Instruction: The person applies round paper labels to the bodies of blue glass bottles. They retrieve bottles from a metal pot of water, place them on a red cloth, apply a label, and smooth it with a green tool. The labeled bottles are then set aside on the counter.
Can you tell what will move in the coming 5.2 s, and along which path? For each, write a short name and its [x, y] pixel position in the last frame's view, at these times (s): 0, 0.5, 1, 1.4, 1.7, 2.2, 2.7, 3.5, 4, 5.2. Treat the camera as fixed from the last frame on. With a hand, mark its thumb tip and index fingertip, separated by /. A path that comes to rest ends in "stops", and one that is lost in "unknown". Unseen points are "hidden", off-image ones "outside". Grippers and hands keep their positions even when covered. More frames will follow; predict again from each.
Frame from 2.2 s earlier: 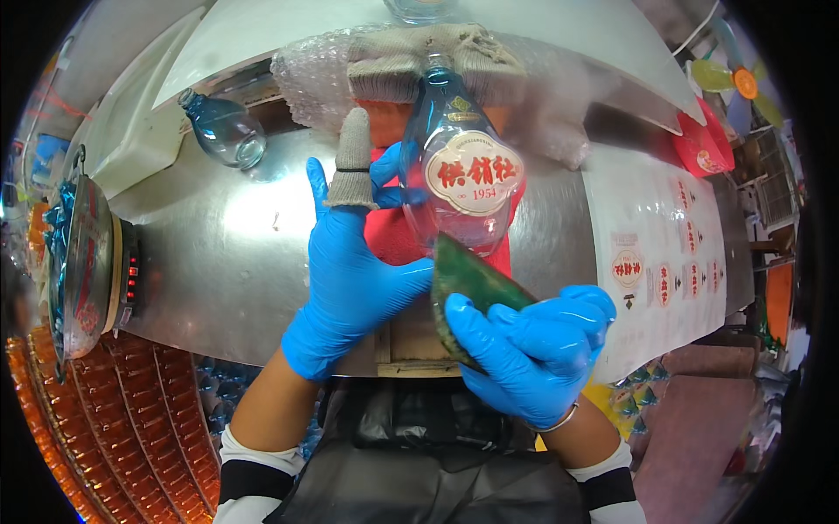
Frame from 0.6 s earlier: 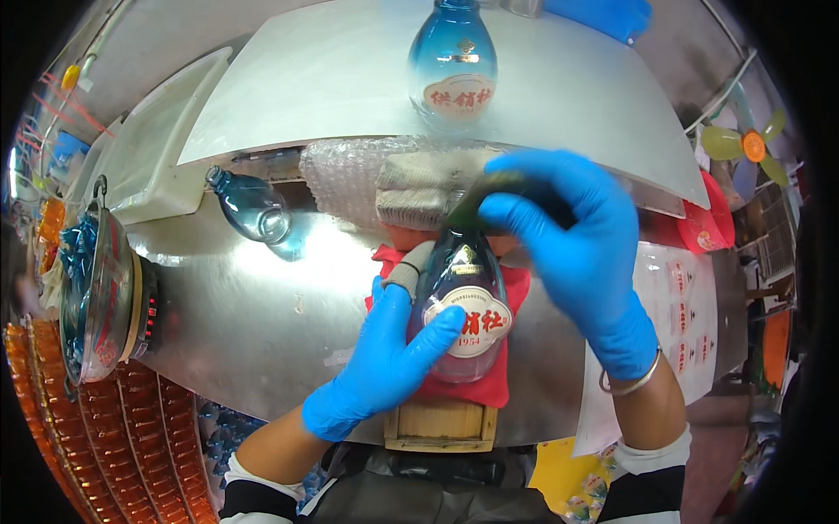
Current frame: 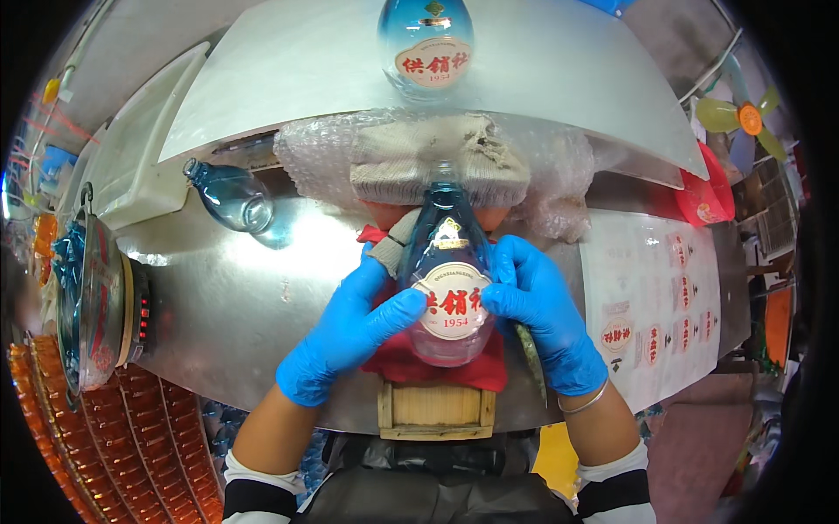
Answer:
green scraper: [528, 351] [512, 349] [514, 354] [525, 361] [540, 344] [513, 342] [507, 291] [526, 296] [539, 287] [444, 185]
left hand: [424, 299]/[415, 222] [426, 294]/[414, 227] [394, 268]/[405, 233] [398, 266]/[412, 232] [410, 300]/[379, 223] [454, 344]/[395, 267] [465, 363]/[429, 261] [468, 369]/[412, 242] [440, 283]/[417, 230] [402, 325]/[400, 231]
right hand: [474, 296]/[506, 282] [464, 300]/[492, 284] [465, 295]/[491, 283] [472, 298]/[493, 288] [492, 264]/[499, 281] [494, 245]/[489, 272] [522, 267]/[534, 250] [530, 262]/[543, 265] [530, 296]/[546, 260] [435, 222]/[431, 184]

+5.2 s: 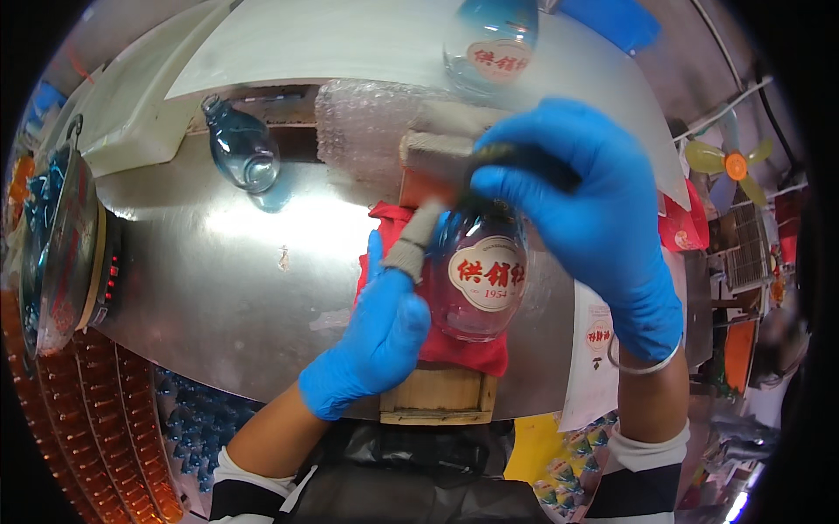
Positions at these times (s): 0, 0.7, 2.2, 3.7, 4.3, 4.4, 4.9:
blue glass bottle: [480, 259] [471, 250] [479, 251] [566, 468] hidden hidden hidden
blue glass bottle: [241, 147] [241, 147] [241, 147] [241, 147] [241, 147] [241, 147] [340, 206]
green scraper: [514, 168] [531, 346] [499, 338] [560, 497] [596, 469] [602, 463] [635, 429]
left hand: [444, 297]/[432, 209] [470, 331]/[432, 214] [484, 320]/[435, 228] [507, 409]/[584, 343] [295, 213]/[240, 179] [248, 166]/[190, 144] [343, 208]/[331, 136]
right hand: [497, 199]/[503, 164] [525, 345]/[518, 337] [507, 366]/[505, 365] [583, 472]/[584, 472] [567, 454]/[563, 459] [582, 453]/[575, 456] [655, 390]/[651, 388]

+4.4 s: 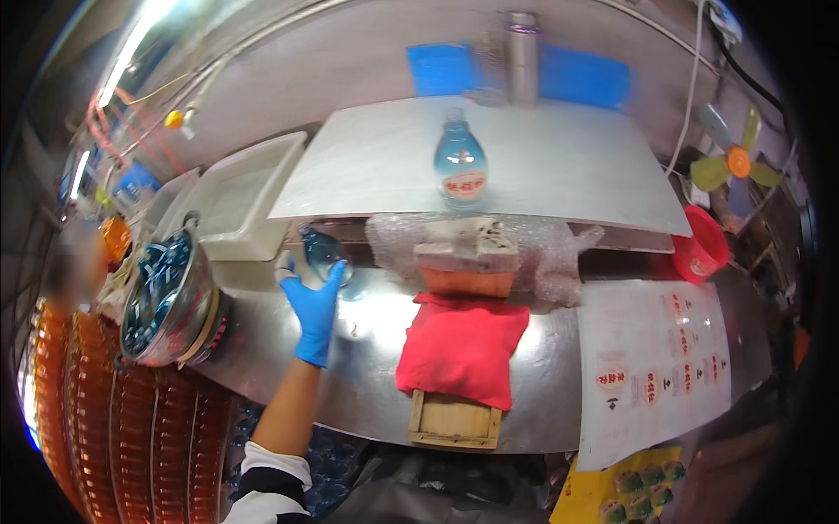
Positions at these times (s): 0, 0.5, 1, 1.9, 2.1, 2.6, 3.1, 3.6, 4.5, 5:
blue glass bottle: [323, 254] [379, 292] [452, 312] [444, 318] [438, 322] [439, 320] [448, 319] [465, 324] [464, 310] [462, 310]
green scraper: [647, 506] [677, 462] [623, 479] [639, 470] [647, 480] [636, 487] [730, 272] [695, 293] [526, 355] [525, 345]
round label with red characters: [649, 388] [649, 388] [649, 388] [657, 408] [657, 417] [656, 427] [707, 246] [739, 204] [459, 329] [461, 321]
left hand: [323, 273]/[284, 257] [373, 293]/[365, 253] [468, 378]/[431, 288] [457, 370]/[413, 290] [455, 370]/[406, 293] [460, 369]/[415, 290] [468, 368]/[425, 291] [469, 371]/[430, 297] [461, 371]/[433, 284] [453, 335]/[444, 284]
right hand: [649, 510]/[641, 515] [694, 418]/[689, 417] [652, 448]/[661, 426] [661, 434]/[652, 436] [675, 449]/[667, 453] [664, 453]/[655, 455] [726, 239]/[722, 253] [727, 228]/[731, 232] [472, 323]/[473, 303] [493, 281]/[515, 282]

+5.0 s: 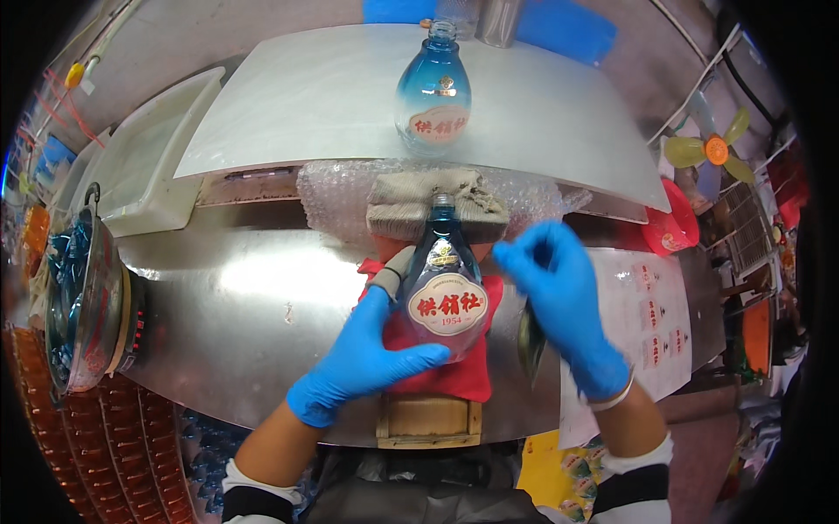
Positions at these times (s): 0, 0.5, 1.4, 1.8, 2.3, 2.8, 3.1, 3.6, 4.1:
green scraper: [530, 338] [473, 404] [495, 385] [492, 394] [505, 384] [482, 360] [490, 357] [468, 380] [469, 369]
round label with red characters: [447, 305] [444, 302] [451, 279] [446, 281] [447, 275] [445, 279] [448, 278] [463, 291] [442, 300]
left hand: [441, 327]/[418, 250] [445, 248]/[458, 251] [425, 317]/[416, 254] [430, 331]/[416, 255] [426, 320]/[410, 253] [430, 331]/[412, 255] [435, 340]/[411, 250] [448, 350]/[395, 258] [441, 361]/[403, 256]
right hand: [492, 255]/[515, 256] [444, 339]/[478, 336] [472, 324]/[486, 322] [463, 329]/[484, 323] [507, 307]/[497, 319] [494, 350]/[507, 344] [514, 345]/[520, 341] [455, 411]/[440, 399] [483, 396]/[463, 402]

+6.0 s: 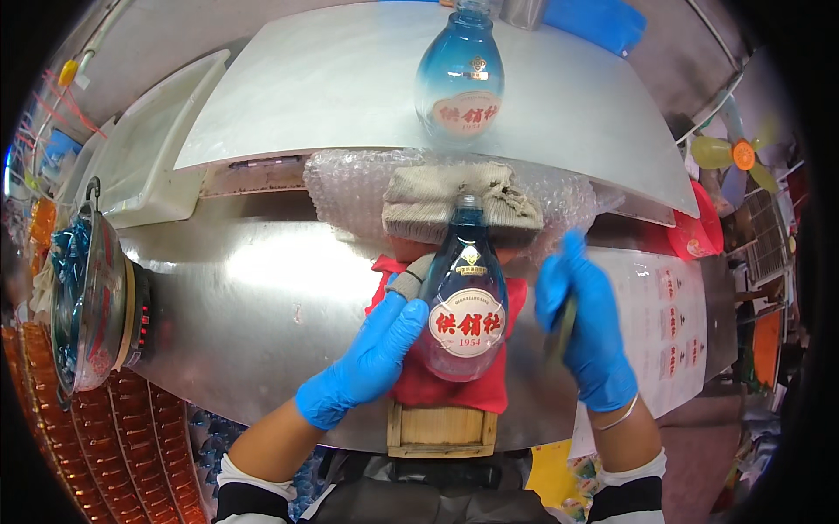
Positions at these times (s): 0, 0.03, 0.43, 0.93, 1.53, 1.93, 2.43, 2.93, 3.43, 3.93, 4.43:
green scraper: [562, 330] [556, 353] [529, 375] [529, 372] [566, 310] [536, 320] [539, 347] [565, 351] [447, 382] [531, 326] [549, 312]
round label with red characters: [467, 324] [468, 324] [467, 323] [463, 317] [473, 311] [476, 313] [471, 308] [485, 311] [483, 310] [454, 317] [455, 314]
left hand: [436, 309]/[433, 258] [435, 308]/[432, 257] [437, 308]/[437, 258] [432, 301]/[430, 256] [477, 374]/[448, 283] [487, 379]/[435, 283] [485, 375]/[423, 275] [474, 367]/[422, 281] [465, 363]/[418, 281] [450, 362]/[419, 272] [458, 364]/[424, 245]
right hand: [551, 251]/[552, 287] [532, 268]/[543, 308] [489, 316]/[514, 312] [491, 297]/[505, 309] [592, 262]/[560, 269] [552, 288]/[550, 296] [558, 322]/[554, 332] [544, 345]/[567, 337] [460, 395]/[451, 383] [549, 302]/[545, 303] [580, 273]/[561, 275]

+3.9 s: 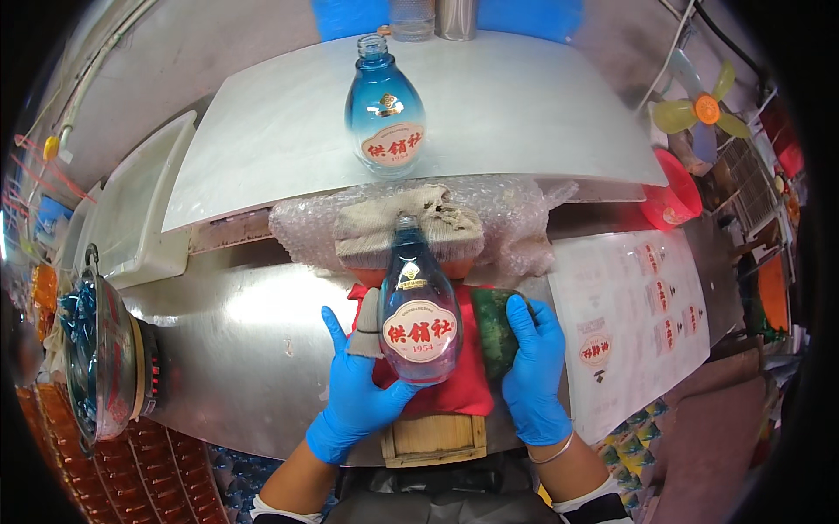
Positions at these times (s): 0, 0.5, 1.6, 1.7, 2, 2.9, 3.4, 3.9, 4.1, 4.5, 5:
blue glass bottle: [418, 310] [414, 312] [600, 498] hidden hidden hidden hidden hidden hidden hidden hidden
green scraper: [496, 327] [506, 312] [588, 514] [595, 507] hidden hidden hidden [560, 376] [554, 364] [554, 364] hidden
blue glass bottle: hidden hidden hidden hidden hidden hidden [54, 355] [29, 353] [88, 336] [280, 300] [108, 450]
left hand: [425, 373]/[378, 295] [428, 373]/[377, 271] [526, 446]/[569, 393] [529, 443]/[559, 408] [488, 445]/[514, 416] [107, 355]/[100, 353] [47, 356]/[42, 353] unknown
right hand: [511, 301]/[510, 303] [535, 268]/[516, 274] [608, 499]/[608, 504] [608, 499]/[601, 505] [605, 381]/[601, 385] unknown

